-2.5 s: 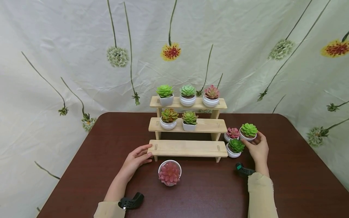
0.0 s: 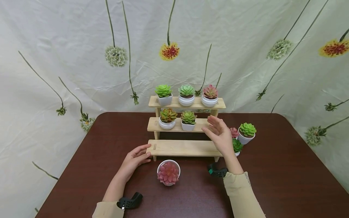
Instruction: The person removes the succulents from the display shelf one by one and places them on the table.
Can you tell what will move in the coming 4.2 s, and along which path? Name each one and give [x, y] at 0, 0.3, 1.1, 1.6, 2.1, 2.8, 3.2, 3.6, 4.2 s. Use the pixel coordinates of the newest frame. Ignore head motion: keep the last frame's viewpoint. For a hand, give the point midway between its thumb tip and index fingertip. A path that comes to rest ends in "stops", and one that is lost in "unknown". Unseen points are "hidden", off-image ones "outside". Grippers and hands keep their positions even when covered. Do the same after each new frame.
olive green succulent in square white pot: [188, 121] [188, 121] [188, 121] [188, 121] [188, 121] [189, 123] [197, 121] [208, 118] [229, 118]
right hand: [200, 122] [194, 122] [190, 122] [187, 121] [186, 122] [187, 124] [194, 123] [205, 121] [225, 122]

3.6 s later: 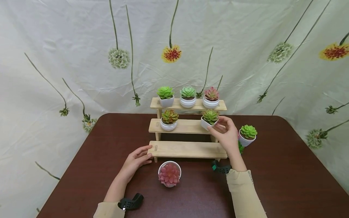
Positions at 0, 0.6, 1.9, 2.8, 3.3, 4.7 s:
olive green succulent in square white pot: [209, 119] [230, 120] [255, 135] [254, 148] [251, 150] [250, 152]
right hand: [206, 122] [226, 123] [249, 136] [249, 148] [246, 151] [251, 138]

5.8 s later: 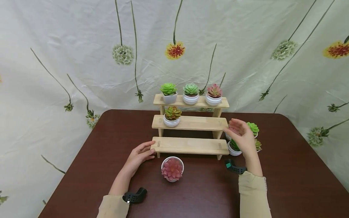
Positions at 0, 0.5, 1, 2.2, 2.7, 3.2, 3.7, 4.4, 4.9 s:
red-tipped green succulent in round white pot: [172, 116] [172, 116] [172, 116] [172, 116] [172, 116] [178, 119] [184, 125] [190, 140] [193, 148]
right hand: [221, 124] [208, 119] [192, 116] [169, 116] [167, 117] [171, 120] [177, 126] [183, 140] [185, 149]

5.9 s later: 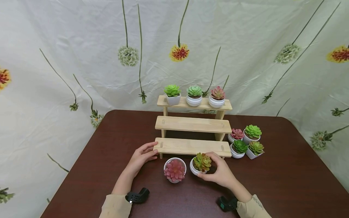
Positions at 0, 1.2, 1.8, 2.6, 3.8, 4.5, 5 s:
right hand: [192, 165] [190, 171] [192, 168] [205, 142] [215, 100] [211, 99] [218, 101]

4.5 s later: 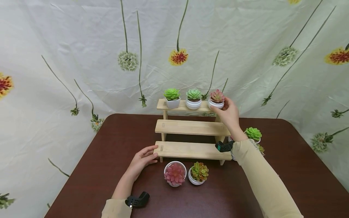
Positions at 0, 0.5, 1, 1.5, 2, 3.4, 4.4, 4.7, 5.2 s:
pink-green succulent in ribbed white pot: [217, 100] [223, 102] [235, 105] [249, 112] [262, 119] [270, 138] [268, 139] stops
right hand: [210, 102] [217, 104] [228, 106] [242, 112] [256, 120] [263, 140] [261, 140] [263, 134] [261, 124]

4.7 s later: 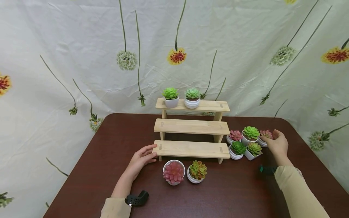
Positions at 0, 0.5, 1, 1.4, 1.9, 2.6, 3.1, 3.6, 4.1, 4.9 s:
mint green succulent in ribbed white pot: [192, 98] [192, 98] [192, 98] [192, 98] [192, 98] [192, 98] [192, 98] [193, 98] [200, 99] [222, 107]
right hand: [261, 133] [259, 122] [242, 110] [222, 105] [206, 102] [190, 101] [187, 99] [186, 100] [193, 102] [214, 111]

